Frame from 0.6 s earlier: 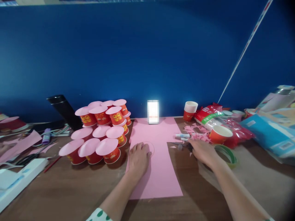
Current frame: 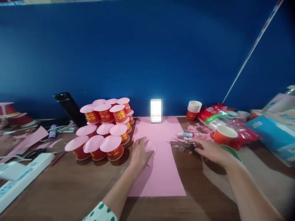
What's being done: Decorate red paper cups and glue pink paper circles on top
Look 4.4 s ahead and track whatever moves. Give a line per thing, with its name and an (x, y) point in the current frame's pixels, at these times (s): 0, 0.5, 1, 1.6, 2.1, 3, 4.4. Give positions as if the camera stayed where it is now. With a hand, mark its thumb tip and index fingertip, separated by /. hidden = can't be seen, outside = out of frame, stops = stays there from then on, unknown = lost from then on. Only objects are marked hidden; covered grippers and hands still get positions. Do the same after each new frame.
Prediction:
black-handled scissors: (187, 144) (176, 139) (177, 138) (181, 137) (185, 137) (166, 145) (167, 145)
small pink paper with a drawn circle: (149, 149) (154, 146) (162, 152) (164, 146) (166, 140) (152, 139) (153, 140)
left hand: (151, 150)/(146, 138) (154, 147)/(147, 134) (165, 158)/(154, 133) (161, 145)/(157, 152) (162, 148)/(164, 149) (155, 142)/(155, 146) (158, 143)/(158, 149)
right hand: (196, 148)/(189, 143) (175, 146)/(173, 138) (172, 145)/(172, 138) (173, 143)/(176, 135) (177, 139)/(179, 136) (162, 153)/(161, 148) (162, 153)/(161, 146)

